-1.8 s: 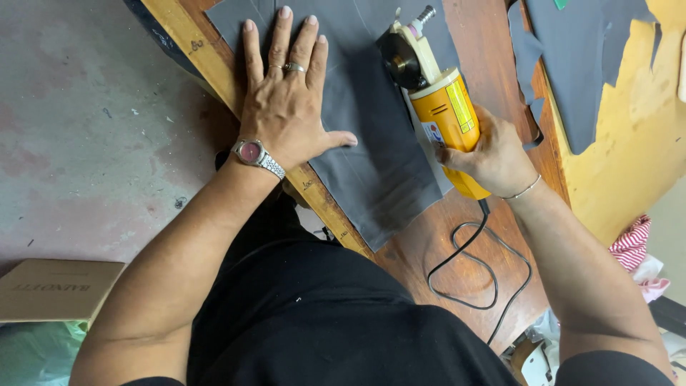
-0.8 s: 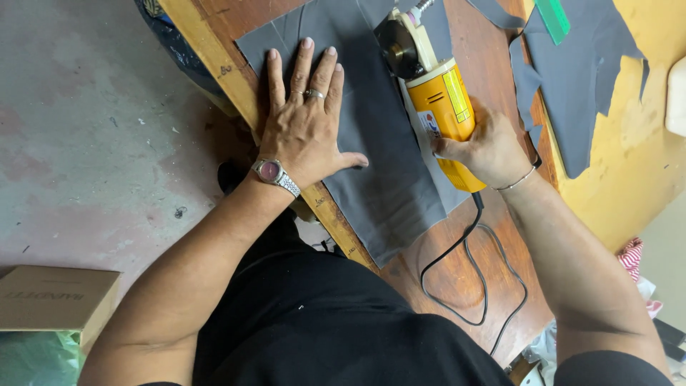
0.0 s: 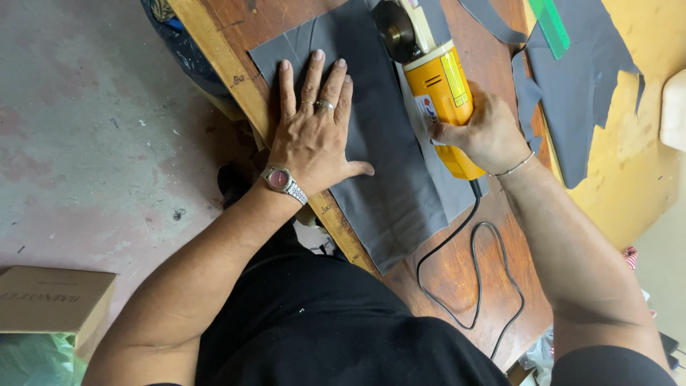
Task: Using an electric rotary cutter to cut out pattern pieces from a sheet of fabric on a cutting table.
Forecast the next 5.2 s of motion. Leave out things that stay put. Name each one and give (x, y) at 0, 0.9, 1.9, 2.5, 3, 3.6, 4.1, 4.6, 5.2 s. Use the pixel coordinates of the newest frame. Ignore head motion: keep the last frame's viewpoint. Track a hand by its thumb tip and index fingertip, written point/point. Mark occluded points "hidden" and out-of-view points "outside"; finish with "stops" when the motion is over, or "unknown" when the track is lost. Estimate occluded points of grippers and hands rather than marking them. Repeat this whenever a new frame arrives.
yellow electric rotary cutter: (434, 84) (436, 32) (501, 316) (455, 313) (450, 306) (446, 299) (444, 291) (441, 283) (436, 273)
dark gray fabric panel: (375, 134) (375, 134) (375, 134) (373, 177) (379, 180) (377, 177) (379, 175) (378, 170) (373, 163)
left hand: (377, 173)/(349, 75) (377, 172)/(349, 72) (406, 289)/(380, 298) (400, 282)/(390, 281) (402, 288)/(389, 288) (401, 288)/(389, 289) (401, 292)/(390, 289) (399, 293)/(389, 289) (394, 289)/(385, 290)
right hand: (430, 130)/(437, 98) (431, 78)/(424, 55) (505, 361)/(491, 324) (460, 360)/(464, 321) (451, 350)/(458, 317) (446, 343)/(454, 309) (443, 336)/(451, 303) (437, 327)/(446, 295) (429, 317)/(440, 289)

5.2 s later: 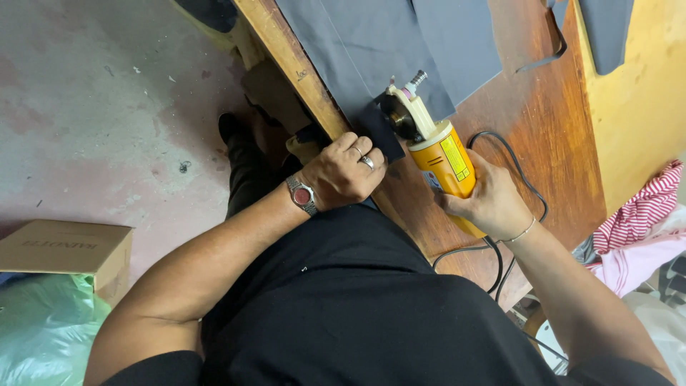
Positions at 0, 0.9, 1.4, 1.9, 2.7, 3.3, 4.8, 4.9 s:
yellow electric rotary cutter: (434, 149) (420, 116) (410, 96) (401, 75) (383, 37) (367, 2) outside outside
dark gray fabric panel: (368, 62) (345, 37) (330, 28) (319, 16) (312, 13) (315, 13) (331, 25) (336, 33)
right hand: (427, 198)/(441, 170) (414, 170)/(427, 139) (402, 153)/(416, 120) (391, 136)/(408, 98) (373, 100)/(393, 64) (356, 72)/(377, 38) outside outside

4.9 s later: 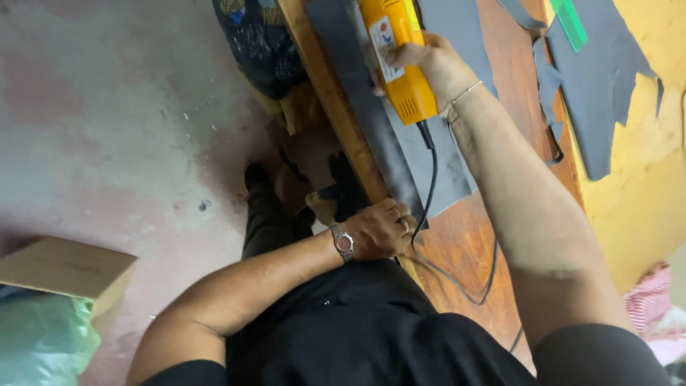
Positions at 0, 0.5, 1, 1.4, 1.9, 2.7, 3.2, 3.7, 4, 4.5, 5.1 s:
yellow electric rotary cutter: (394, 43) (592, 143) (614, 239) (615, 241) (633, 232) (599, 245) (651, 272) (667, 294) (647, 298) (629, 302) (623, 253)
dark gray fabric panel: (394, 131) (426, 114) (481, 127) (466, 127) (450, 121) (459, 131) stops
left hand: (412, 226)/(404, 231) (424, 225)/(423, 227) (456, 175)/(460, 177) (445, 156)/(447, 154) (430, 165)/(432, 163) (497, 237)/(494, 230) (519, 295)/(511, 294) (529, 303)/(517, 298) (513, 292)/(506, 289) (509, 285)/(500, 281) (621, 340)/(597, 265)
right hand: (391, 66)/(384, 51) (599, 180)/(558, 144) (609, 247)/(588, 231) (601, 247)/(599, 238) (608, 243)/(615, 239) (583, 292)/(577, 249) (643, 331)/(605, 269) (640, 365)/(618, 299) (615, 371)/(621, 331) (600, 373)/(596, 330) (587, 312)/(595, 269)

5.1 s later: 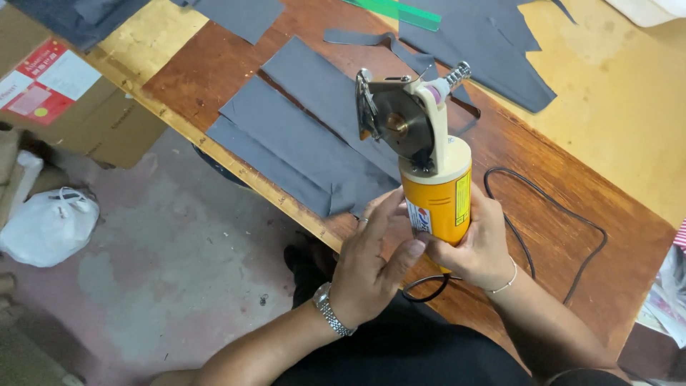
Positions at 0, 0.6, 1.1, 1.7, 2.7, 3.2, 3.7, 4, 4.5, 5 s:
yellow electric rotary cutter: (427, 172) (417, 164) (345, 183) (353, 210) (351, 199) (349, 188) (353, 246) (366, 271) (334, 191) (321, 178)
left hand: (416, 245)/(406, 193) (445, 240)/(422, 184) (400, 235)/(404, 173) (419, 264)/(414, 184) (413, 258)/(405, 181) (404, 246)/(395, 182) (407, 293)/(408, 200) (397, 287)/(393, 202) (388, 237)/(381, 177) (374, 214)/(358, 166)
right hand: (421, 235)/(426, 196) (409, 226)/(434, 177) (389, 222)/(410, 185) (386, 223)/(416, 203) (388, 236)/(416, 195) (382, 232)/(406, 190) (402, 254)/(423, 229) (412, 263)/(436, 248) (369, 229)/(391, 184) (367, 218)/(382, 172)

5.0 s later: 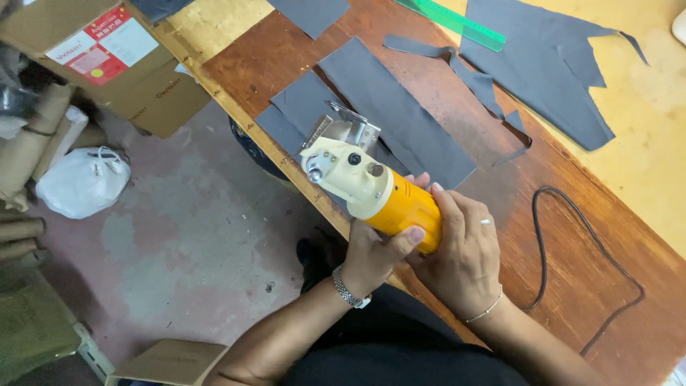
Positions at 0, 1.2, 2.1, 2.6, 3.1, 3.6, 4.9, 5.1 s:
yellow electric rotary cutter: (372, 182) (479, 181) (464, 197) (460, 199) (459, 214) (461, 198) stops
left hand: (424, 230)/(412, 177) (404, 252)/(413, 229) (336, 146)/(348, 158) (345, 121)/(369, 124) (472, 60)/(462, 128) (460, 42)/(452, 104) (470, 49)/(458, 103) (470, 47)/(459, 102)
right hand: (408, 230)/(437, 187) (477, 239)/(455, 208) (472, 255)/(454, 219) (463, 262)/(446, 227) (472, 271)/(448, 240) (468, 258)/(451, 231) (462, 254)/(450, 230) (462, 254)/(450, 230)

